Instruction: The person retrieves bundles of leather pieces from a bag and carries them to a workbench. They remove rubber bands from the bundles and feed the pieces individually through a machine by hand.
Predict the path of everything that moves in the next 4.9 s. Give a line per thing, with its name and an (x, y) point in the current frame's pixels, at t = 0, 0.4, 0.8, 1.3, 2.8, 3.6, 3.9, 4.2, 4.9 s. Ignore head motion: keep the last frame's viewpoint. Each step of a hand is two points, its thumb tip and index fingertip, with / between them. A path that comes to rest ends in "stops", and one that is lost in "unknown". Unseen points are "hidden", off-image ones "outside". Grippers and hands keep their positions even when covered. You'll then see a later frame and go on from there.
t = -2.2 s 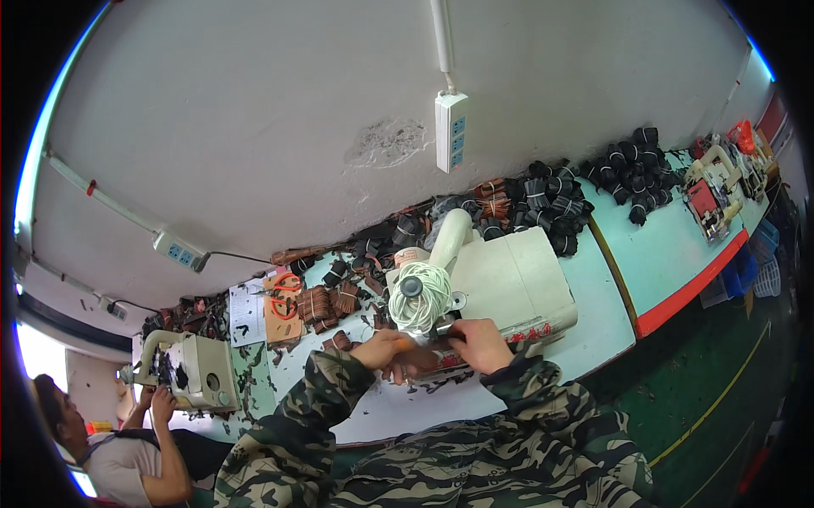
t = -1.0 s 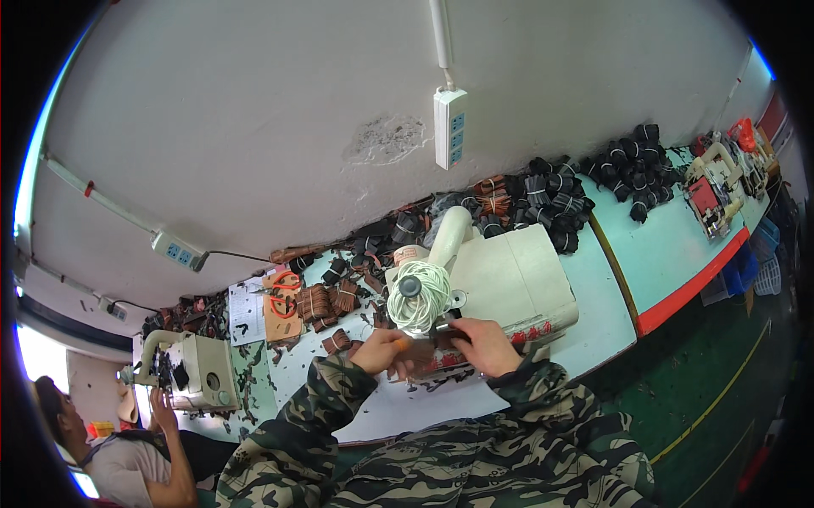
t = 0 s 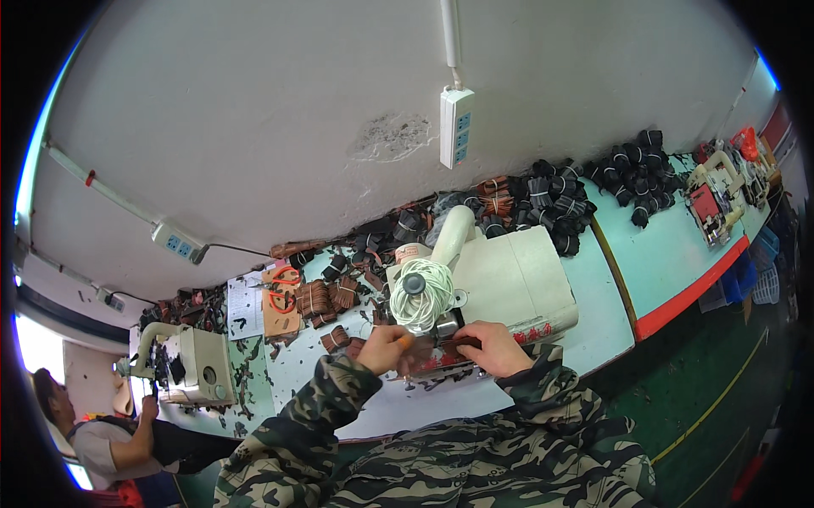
first stack of brown leather pieces: (432, 352) (445, 346) (456, 339) (462, 322) (515, 288) stops
left hand: (410, 338)/(416, 344) (404, 337)/(411, 341) (406, 339)/(414, 340) (408, 338)/(414, 342) (492, 294)/(496, 295) (539, 327)/(537, 328) (553, 329)/(552, 328) (391, 309)/(394, 296) (361, 366)/(368, 335)
right hand: (459, 349)/(457, 338) (462, 351)/(458, 338) (463, 346)/(460, 330) (472, 331)/(474, 308) (457, 352)/(467, 349) (501, 391)/(500, 390) (539, 417)/(538, 417) (473, 372)/(475, 370) (496, 341)/(502, 331)

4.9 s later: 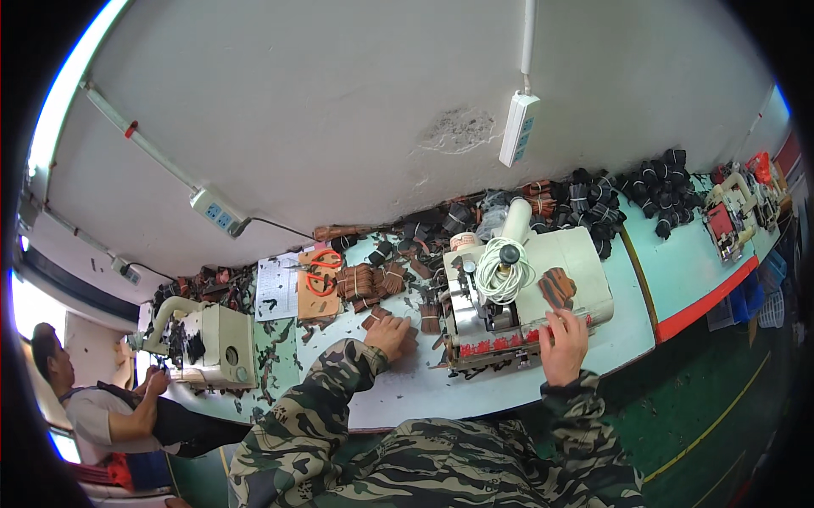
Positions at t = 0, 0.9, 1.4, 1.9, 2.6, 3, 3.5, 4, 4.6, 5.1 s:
second stack of brown leather pieces: (404, 340) (536, 322) (512, 341) (471, 354) (481, 349) (471, 350) (461, 337) (472, 338) (473, 340) (482, 338)
left hand: (396, 354)/(406, 323) (523, 331)/(528, 289) (517, 337)/(513, 341) (474, 361)/(465, 346) (466, 341)/(481, 337) (461, 335)/(473, 340) (459, 316)/(469, 325) (463, 320)/(470, 332) stops
right hand: (541, 330)/(547, 321) (537, 331)/(541, 315) (536, 346)/(536, 333) (532, 331)/(534, 324) (485, 354)/(484, 348) (483, 343)/(485, 345) (507, 331)/(508, 325) (510, 328)/(509, 319) (509, 333)/(508, 325) (505, 331)/(503, 323)

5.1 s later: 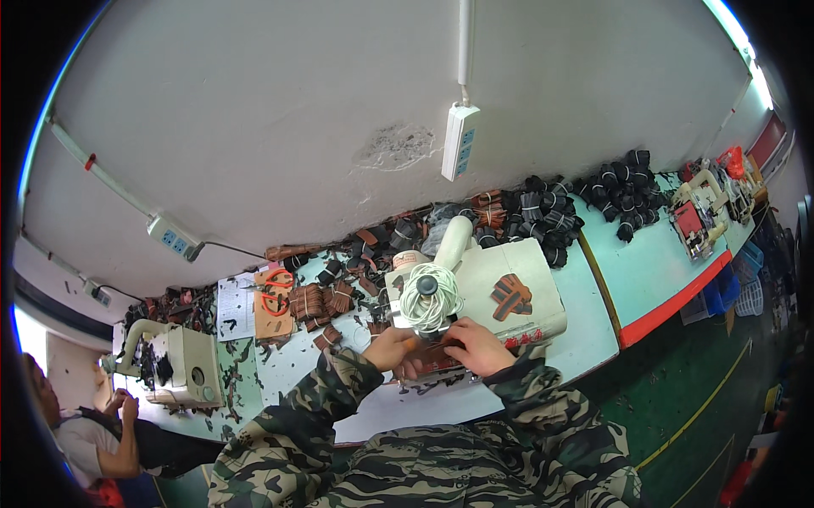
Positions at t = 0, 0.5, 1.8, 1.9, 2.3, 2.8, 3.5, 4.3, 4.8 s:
second stack of brown leather pieces: (429, 356) (446, 347) (436, 370) (425, 372) (432, 372) (414, 365) (430, 357) (444, 354) (479, 299)
left hand: (410, 340)/(417, 349) (431, 378)/(425, 371) (429, 378)/(425, 364) (418, 380)/(418, 364) (430, 385)/(435, 368) (402, 346)/(409, 355) (407, 339)/(417, 348) (398, 338)/(406, 344) (353, 298)/(354, 296)
right hand: (450, 348)/(449, 340) (454, 353)/(453, 343) (441, 356)/(445, 348) (465, 351)/(469, 349) (431, 375)/(432, 361) (435, 353)/(439, 355) (446, 349)/(444, 336) (459, 353)/(458, 340) (482, 330)/(486, 309)

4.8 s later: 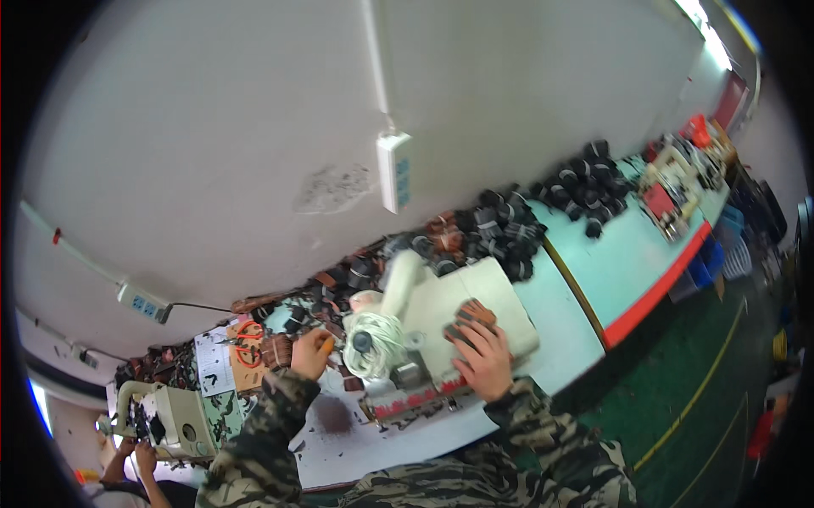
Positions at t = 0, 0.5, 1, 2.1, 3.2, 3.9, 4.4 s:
second stack of brown leather pieces: (459, 330) (467, 325) hidden hidden (478, 337) stops
left hand: (339, 336)/(340, 334) (335, 286)/(336, 276) (370, 248)/(373, 244) (414, 410)/(423, 405) (400, 440)/(399, 430) (411, 403)/(421, 405) (398, 383)/(398, 390)
right hand: (468, 358)/(469, 338) (461, 347)/(461, 333) (451, 328)/(454, 321) (424, 415)/(424, 418) (449, 451)/(444, 448) (426, 397)/(423, 395) (437, 380)/(435, 372)

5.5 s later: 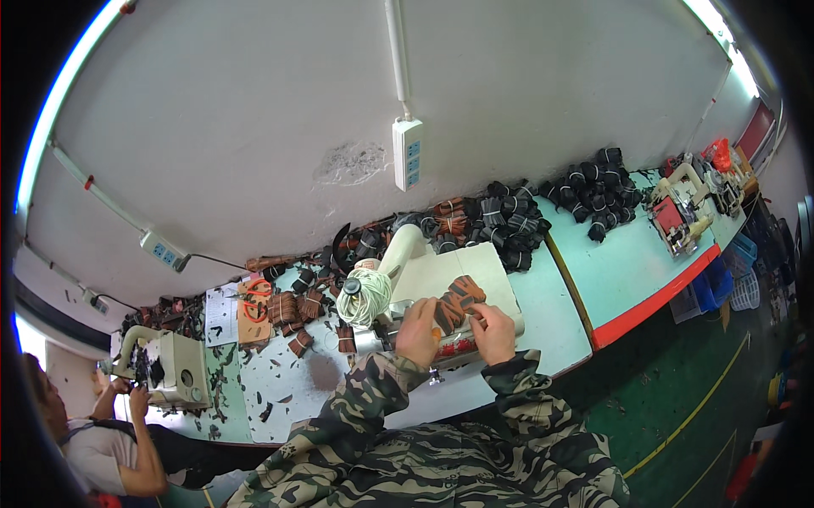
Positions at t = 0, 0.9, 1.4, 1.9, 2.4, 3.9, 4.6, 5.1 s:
second stack of brown leather pieces: (449, 311) (456, 303) (463, 299) stops
small bundle of brown leather pieces: (346, 339) (346, 339) (346, 339) (340, 342) (332, 399) (339, 378) (326, 388) (413, 353)
left hand: (434, 330)/(434, 299) (444, 326)/(438, 296) (418, 367)/(414, 346) (348, 349)/(336, 347) (332, 405)/(328, 398) (336, 389)/(329, 370) (330, 394)/(328, 390) (397, 378)/(394, 367)
right hand: (468, 318)/(470, 304) (475, 305)/(481, 300) (467, 311)/(470, 292) (400, 395)/(401, 384) (326, 376)/(326, 395) (350, 389)/(347, 369) (334, 405)/(332, 386) (423, 353)/(424, 343)

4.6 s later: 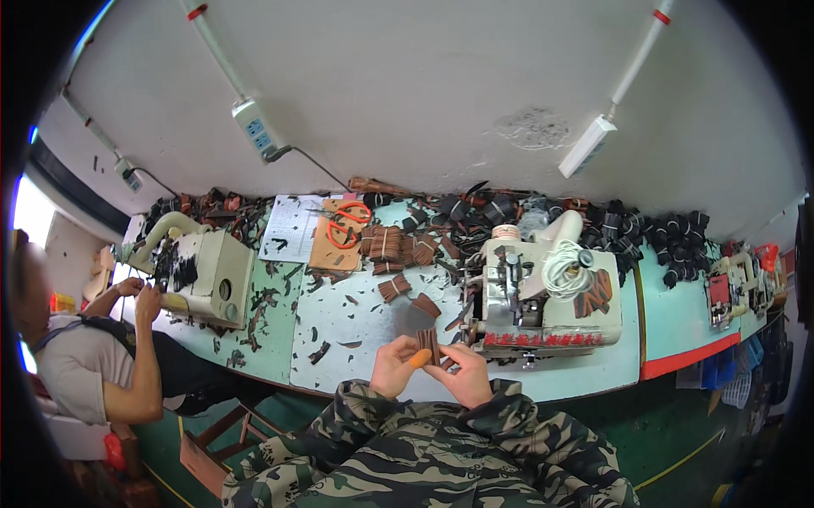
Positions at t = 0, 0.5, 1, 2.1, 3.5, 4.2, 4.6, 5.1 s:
small bundle of brown leather pieces: (427, 347) (539, 334) (575, 315) (530, 347) (512, 337) (508, 333) stops
left hand: (426, 353)/(422, 349) (506, 354)/(507, 342) (550, 319)/(562, 307) (524, 360)/(515, 347) (499, 324)/(505, 331) (492, 311)/(490, 323) (484, 313)/(483, 319) (490, 314)/(489, 325)
right hand: (429, 367)/(434, 345) (538, 336)/(541, 327) (562, 326)/(565, 314) (532, 304)/(530, 304) (513, 335)/(513, 330) (525, 328)/(525, 320) stops

